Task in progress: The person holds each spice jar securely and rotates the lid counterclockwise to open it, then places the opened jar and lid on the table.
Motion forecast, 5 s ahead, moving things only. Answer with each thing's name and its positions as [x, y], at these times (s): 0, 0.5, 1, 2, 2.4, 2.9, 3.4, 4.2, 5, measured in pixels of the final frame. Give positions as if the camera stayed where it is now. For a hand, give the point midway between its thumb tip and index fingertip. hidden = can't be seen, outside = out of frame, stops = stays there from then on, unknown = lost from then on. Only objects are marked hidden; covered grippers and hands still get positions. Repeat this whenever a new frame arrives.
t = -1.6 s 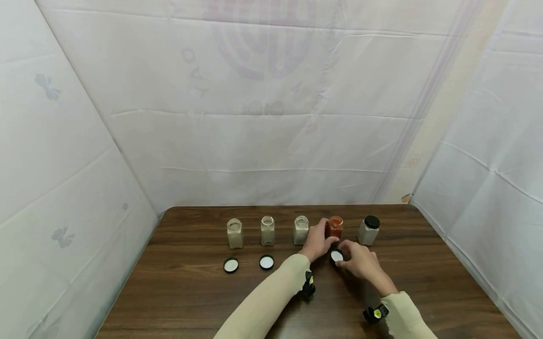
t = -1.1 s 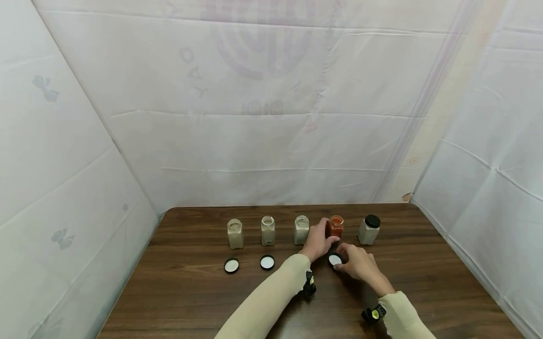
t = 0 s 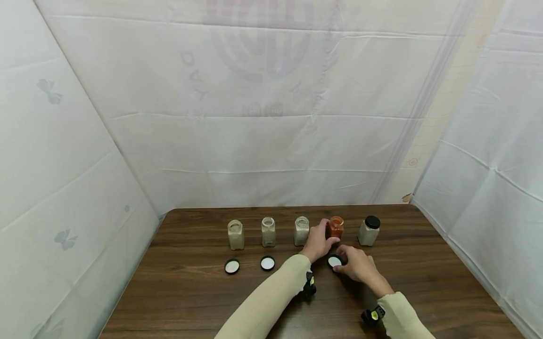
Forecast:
left hand: [329, 231] [330, 231] [329, 232] [335, 220] [343, 217] [352, 215] [361, 220] [360, 228] [360, 228]
right hand: [329, 263] [329, 262] [334, 258] [345, 249] [351, 248] [362, 249] [374, 244] [381, 235] [374, 224]

